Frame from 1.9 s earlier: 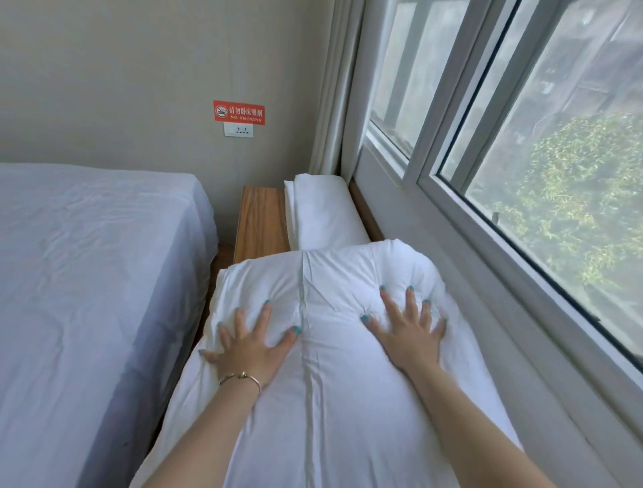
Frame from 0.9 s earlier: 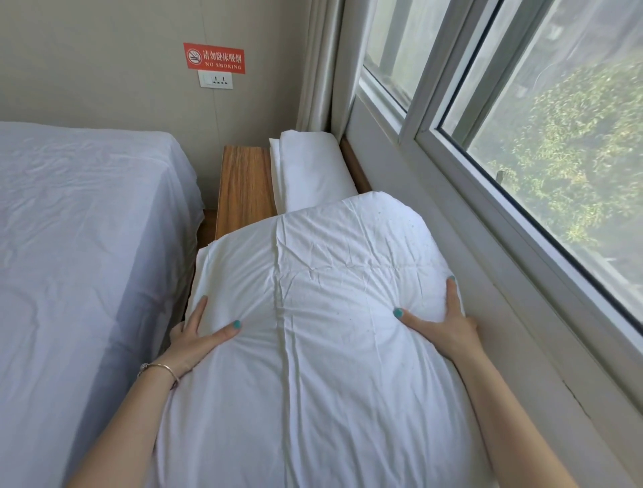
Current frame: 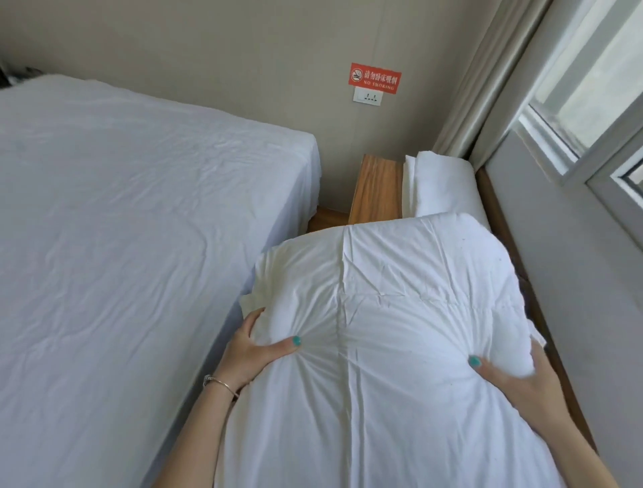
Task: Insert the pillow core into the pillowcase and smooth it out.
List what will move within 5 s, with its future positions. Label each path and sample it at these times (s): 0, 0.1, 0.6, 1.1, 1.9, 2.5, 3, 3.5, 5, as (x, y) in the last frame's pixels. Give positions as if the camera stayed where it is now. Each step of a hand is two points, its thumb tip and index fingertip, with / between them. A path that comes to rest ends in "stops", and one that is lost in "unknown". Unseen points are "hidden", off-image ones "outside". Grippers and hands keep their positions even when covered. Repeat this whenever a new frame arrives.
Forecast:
white quilted duvet: (387, 357) (348, 347) outside outside outside outside outside outside outside
left hand: (298, 343)/(270, 309) (254, 341)/(228, 307) outside outside outside outside outside outside outside
right hand: (469, 360)/(507, 326) (424, 342)/(461, 303) (28, 229)/(85, 181) outside outside outside outside outside outside

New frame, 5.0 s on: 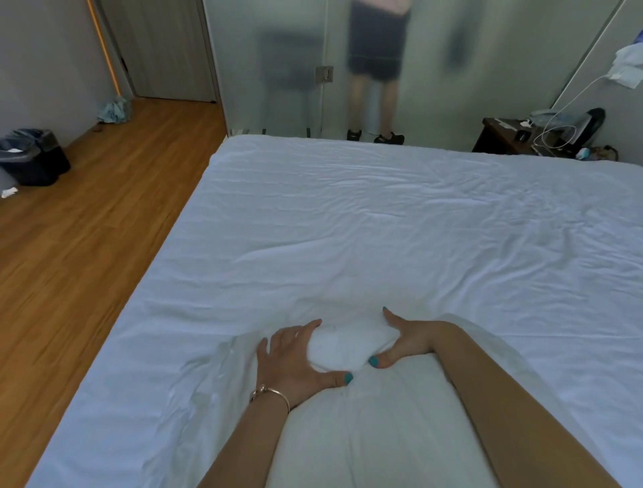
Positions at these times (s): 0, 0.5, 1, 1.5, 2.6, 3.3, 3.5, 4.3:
white quilted duvet: (367, 408) (359, 422) outside hidden hidden hidden hidden hidden
left hand: (351, 380)/(319, 317) (349, 377)/(309, 314) outside/(293, 365) unknown
right hand: (373, 365)/(392, 307) (357, 373)/(382, 341) (371, 472)/(436, 467) unknown

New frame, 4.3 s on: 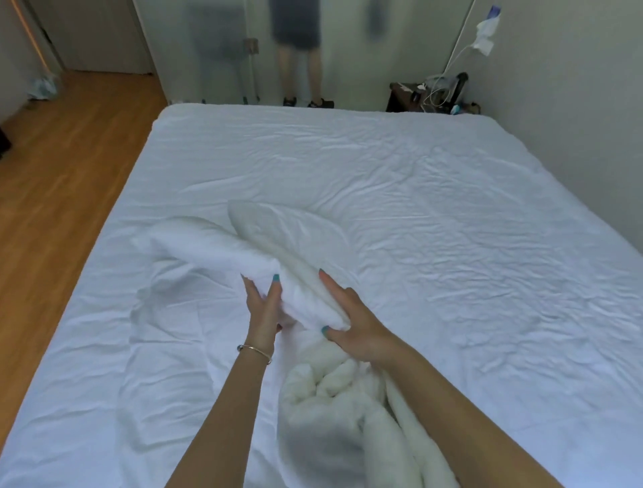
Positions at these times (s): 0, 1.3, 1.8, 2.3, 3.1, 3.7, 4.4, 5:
white quilted duvet: (286, 352) (329, 329) (304, 328) (316, 334) (308, 261) (342, 285) stops
left hand: (279, 271)/(252, 261) (293, 284)/(265, 232) unknown
right hand: (326, 326)/(324, 270) (361, 276)/(353, 225) (336, 273)/(322, 233) (344, 282)/(344, 275) (316, 239)/(320, 224) (338, 339)/(338, 316) outside/(253, 458) outside

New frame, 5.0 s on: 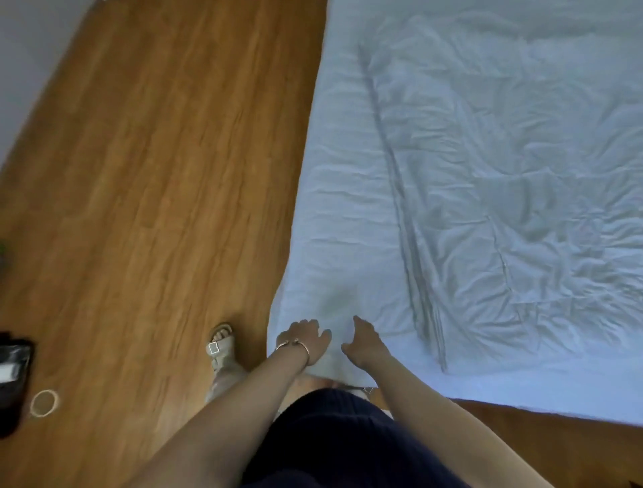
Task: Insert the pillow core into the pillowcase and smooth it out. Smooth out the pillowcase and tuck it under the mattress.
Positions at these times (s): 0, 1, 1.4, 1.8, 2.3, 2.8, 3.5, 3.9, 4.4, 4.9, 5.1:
left hand: (328, 329)/(317, 327) (190, 136)/(192, 141) (234, 40)/(236, 49) outside outside outside outside outside outside outside outside
right hand: (343, 343)/(354, 320) (240, 134)/(259, 149) (251, 49)/(271, 59) outside/(319, 18) (373, 1)/(384, 21) (388, 0)/(400, 11) outside/(379, 13) outside outside outside outside

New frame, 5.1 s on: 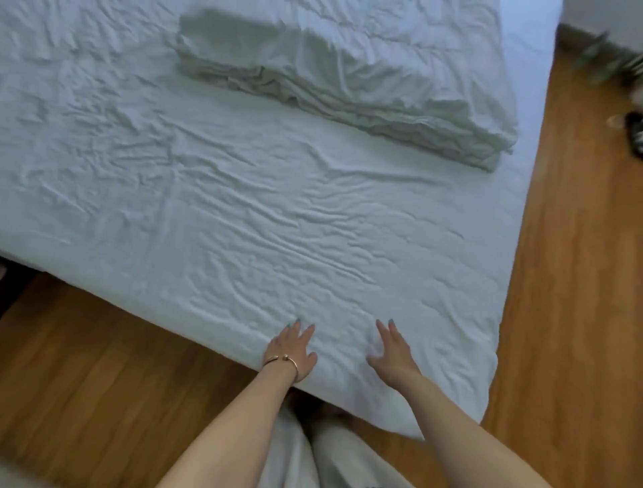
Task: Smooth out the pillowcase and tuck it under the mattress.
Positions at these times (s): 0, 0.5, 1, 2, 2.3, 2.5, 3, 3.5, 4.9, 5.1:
white quilted duvet: (367, 60) (367, 60) (367, 60) (364, 31) (351, 51) (343, 68) (307, 129) (290, 181) (389, 170) (399, 160)
left hand: (315, 349)/(312, 320) (311, 180)/(309, 152) (314, 108)/(325, 66) (315, 61)/(319, 63) (299, 86)/(292, 86) (282, 108)/(280, 113) (216, 214)/(226, 214) (186, 333)/(213, 293) (439, 208)/(492, 196) (435, 210)/(477, 215)
right hand: (371, 353)/(379, 318) (362, 193)/(374, 171) (345, 125)/(360, 81) (367, 91)/(366, 80) (361, 113)/(359, 105) (348, 141)/(343, 132) (301, 251)/(290, 239) (274, 364)/(282, 316) (434, 267)/(468, 281) (430, 270)/(460, 286)

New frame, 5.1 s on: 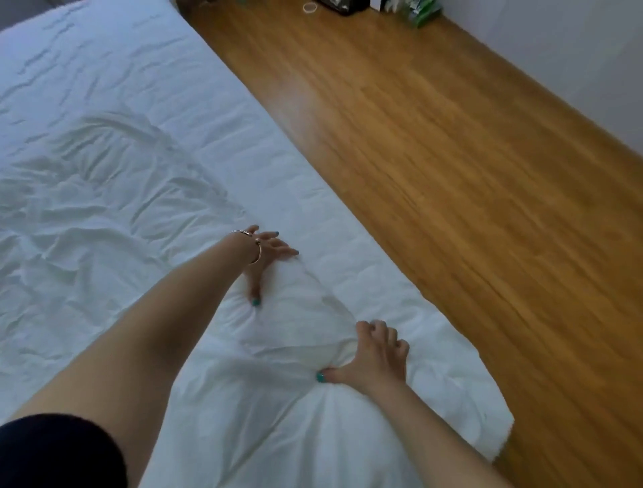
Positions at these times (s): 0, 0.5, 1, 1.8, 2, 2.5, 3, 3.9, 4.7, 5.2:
white quilted duvet: (161, 327) (216, 352) (296, 330) (244, 479) (244, 479) (244, 479) (244, 479) outside (231, 460) (225, 268)
left hand: (257, 306)/(296, 247) (264, 319)/(275, 285) (345, 292)/(374, 249) outside/(427, 429) (475, 481)/(441, 428) outside outside outside (315, 339)/(279, 328) (267, 170)/(242, 167)
right hand: (316, 375)/(357, 326) (321, 373)/(355, 348) (406, 359)/(451, 320) outside/(474, 443) outside/(482, 448) outside/(385, 482) outside outside (319, 324)/(289, 292) (257, 162)/(233, 169)

